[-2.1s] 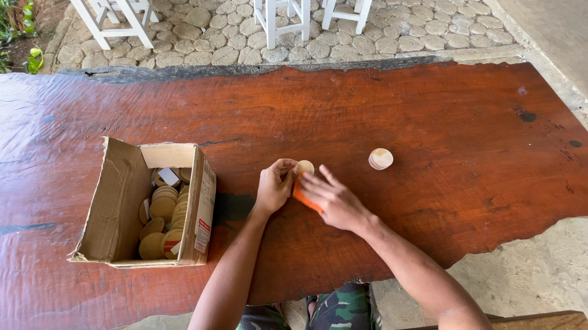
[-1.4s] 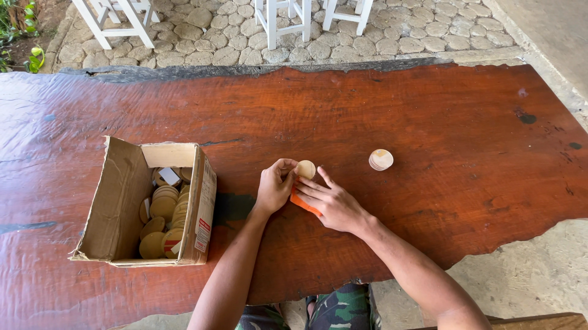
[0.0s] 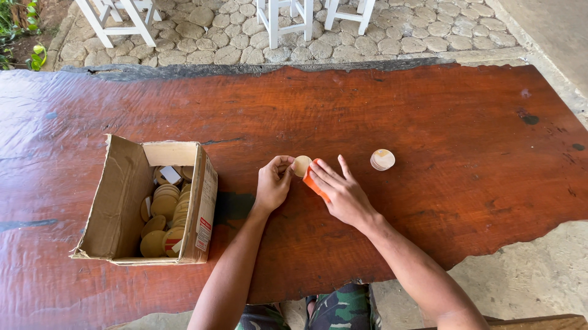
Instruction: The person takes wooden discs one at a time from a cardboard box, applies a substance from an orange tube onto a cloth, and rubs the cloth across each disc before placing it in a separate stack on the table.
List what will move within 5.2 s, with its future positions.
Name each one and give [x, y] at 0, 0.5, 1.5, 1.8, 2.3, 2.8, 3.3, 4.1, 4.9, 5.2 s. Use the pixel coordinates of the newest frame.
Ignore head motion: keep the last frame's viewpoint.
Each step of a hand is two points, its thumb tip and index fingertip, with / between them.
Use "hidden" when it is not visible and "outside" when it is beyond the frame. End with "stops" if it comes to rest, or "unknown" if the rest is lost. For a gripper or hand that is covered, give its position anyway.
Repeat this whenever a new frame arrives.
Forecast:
round wooden disc: [301, 166] [299, 162] [310, 171] [315, 177] [331, 164] [387, 159] stops
orange cloth: [315, 183] [311, 192] [318, 197] stops
left hand: [293, 164]/[296, 162] [290, 161]/[292, 159] [302, 168]/[304, 167] [307, 174]/[311, 173] [298, 164]/[304, 170] [295, 162]/[301, 167] [295, 162]/[301, 169] [296, 162]/[302, 169] [292, 161]/[298, 163] [291, 161]/[297, 163]
right hand: [320, 193]/[307, 175] [317, 198]/[301, 184] [310, 190]/[322, 154] [311, 191]/[316, 162] [324, 176]/[333, 151] [381, 161]/[398, 153] [377, 163]/[395, 153] [374, 164]/[393, 151] [310, 222]/[309, 194] [307, 217]/[307, 191]

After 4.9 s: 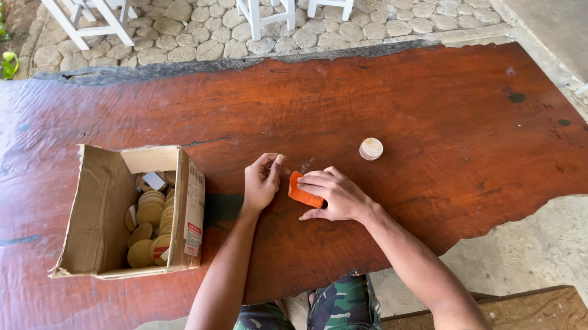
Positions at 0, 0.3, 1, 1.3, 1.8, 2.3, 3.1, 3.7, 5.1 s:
orange cloth: [305, 192] [305, 191] [316, 191] [309, 185] [313, 182] [314, 181] [308, 179] [313, 174] [316, 170]
round wooden disc: hidden hidden hidden hidden hidden [149, 225] [279, 200] [280, 169] [289, 168]
left hand: [279, 158]/[284, 160] [278, 157]/[284, 159] [242, 230]/[240, 215] [148, 228]/[139, 240] [141, 239]/[151, 243] [137, 236]/[138, 227] [284, 207]/[284, 198] [279, 168]/[275, 155] [287, 174]/[286, 164]
right hand: [300, 218]/[298, 190] [297, 213]/[296, 187] [302, 196]/[296, 195] [296, 194]/[285, 188] [295, 187]/[284, 184] [298, 186]/[287, 183] [306, 183]/[300, 178] [310, 178]/[303, 173] [312, 173]/[304, 167]

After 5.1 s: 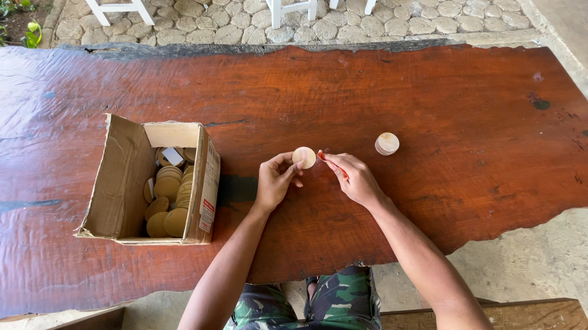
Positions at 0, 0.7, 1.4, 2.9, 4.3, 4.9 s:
orange cloth: [330, 162] [321, 158] [317, 163] [324, 152] [321, 155] [319, 157]
right hand: [328, 164]/[320, 157] [328, 166]/[312, 158] [326, 169]/[307, 163] [332, 167]/[311, 155] [332, 167]/[312, 152] [329, 171]/[308, 159]

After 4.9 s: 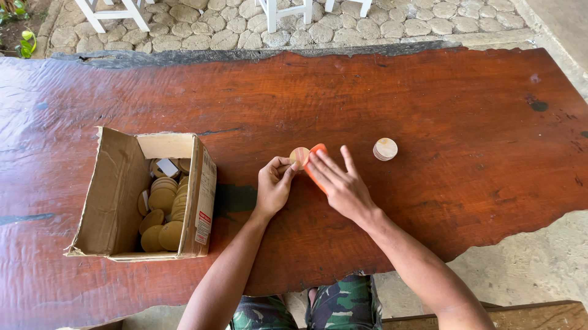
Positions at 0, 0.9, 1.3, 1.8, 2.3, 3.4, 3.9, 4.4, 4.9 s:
orange cloth: [316, 165] [308, 182] [309, 182] [320, 162] [308, 181] [311, 174] [318, 162] [308, 183] [311, 173]
left hand: [296, 164]/[298, 163] [296, 164]/[298, 163] [295, 164]/[297, 164] [297, 164]/[299, 164] [296, 164]/[298, 164] [296, 164]/[299, 164] [292, 162]/[295, 152] stops
right hand: [326, 179]/[305, 167] [318, 186]/[300, 181] [319, 187]/[299, 180] [330, 174]/[311, 159] [317, 184]/[300, 176] [322, 183]/[301, 175] [330, 176]/[308, 162] [323, 185]/[299, 175] [322, 183]/[300, 174]

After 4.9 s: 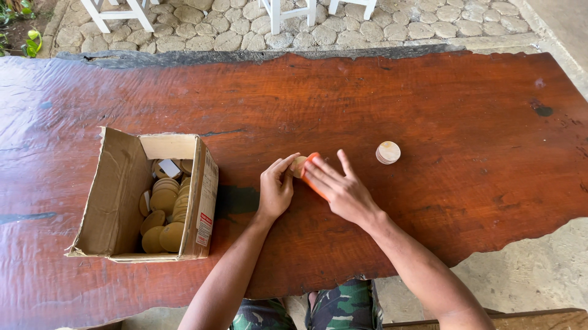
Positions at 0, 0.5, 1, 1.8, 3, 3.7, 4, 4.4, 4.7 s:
orange cloth: [313, 175] [314, 175] [309, 191] [313, 175] [309, 187] [308, 191] [311, 185] [309, 189] [308, 190]
left hand: [292, 166]/[299, 155] [293, 168]/[303, 155] [292, 166]/[303, 156] [293, 166]/[303, 156] [291, 165]/[294, 161] [291, 164]/[294, 160] [294, 166]/[299, 162] [294, 169]/[303, 166] [295, 168]/[302, 166]
right hand: [325, 186]/[303, 176] [328, 183]/[305, 170] [317, 194]/[299, 189] [321, 187]/[302, 180] [323, 189]/[301, 180] [321, 191]/[301, 187] [325, 187]/[302, 179] [319, 192]/[300, 188] [317, 193]/[300, 189]

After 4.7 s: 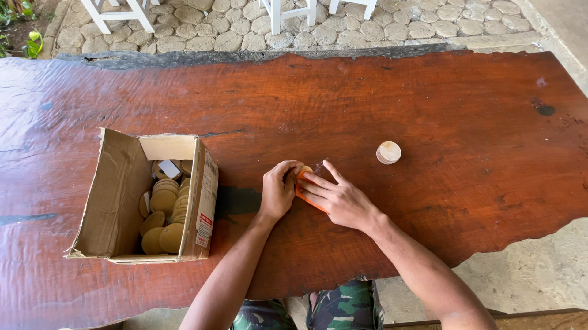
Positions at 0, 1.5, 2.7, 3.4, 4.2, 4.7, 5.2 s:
orange cloth: [309, 191] [316, 178] [312, 185] [316, 176] [312, 184] stops
right hand: [317, 194]/[300, 190] [323, 188]/[305, 180] [323, 192]/[303, 187] [326, 187]/[305, 179] [322, 188]/[305, 179] [319, 191]/[304, 189] [326, 188]/[304, 179]

